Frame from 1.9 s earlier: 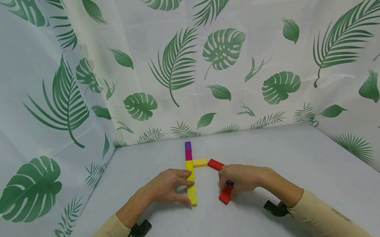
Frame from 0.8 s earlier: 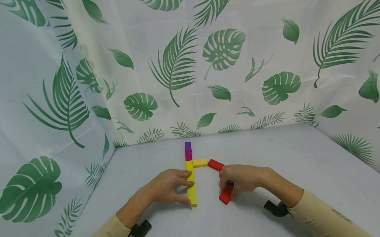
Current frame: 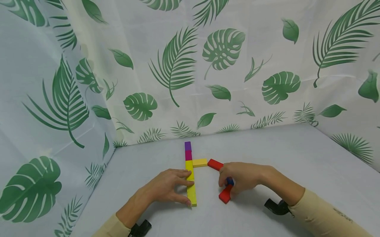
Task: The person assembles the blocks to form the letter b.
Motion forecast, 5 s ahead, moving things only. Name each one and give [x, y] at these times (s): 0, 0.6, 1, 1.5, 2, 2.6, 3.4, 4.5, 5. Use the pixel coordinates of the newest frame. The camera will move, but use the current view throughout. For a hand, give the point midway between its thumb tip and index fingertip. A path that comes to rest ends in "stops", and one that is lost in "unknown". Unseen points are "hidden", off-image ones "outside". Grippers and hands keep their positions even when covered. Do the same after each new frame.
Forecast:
magenta rectangular block: hidden [247, 179] [247, 179] [247, 179] [247, 179] [247, 179] [247, 178] [229, 166] [220, 163]
right hand: [231, 193] [232, 178] [235, 174] [239, 171] [241, 171] [249, 178] [252, 181] [234, 168] [222, 165]

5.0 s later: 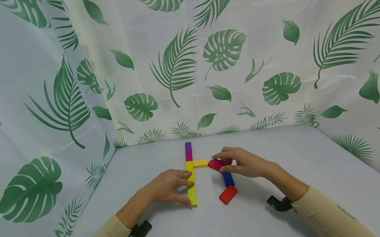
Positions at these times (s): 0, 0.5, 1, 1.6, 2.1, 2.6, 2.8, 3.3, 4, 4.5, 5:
magenta rectangular block: [221, 164] [216, 164] [212, 170] [210, 178] [208, 187] [208, 192] [208, 193] [207, 197] stops
right hand: [222, 165] [216, 165] [213, 171] [211, 180] [210, 188] [209, 193] [209, 193] [209, 198] [210, 199] [209, 199] [211, 194]

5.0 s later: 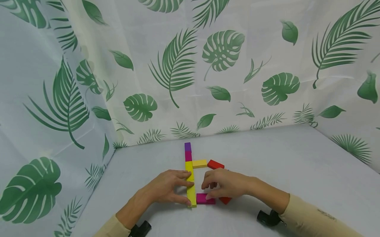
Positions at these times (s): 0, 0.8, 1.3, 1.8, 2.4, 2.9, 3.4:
right hand: [210, 194] [223, 189] [229, 195] [229, 197] stops

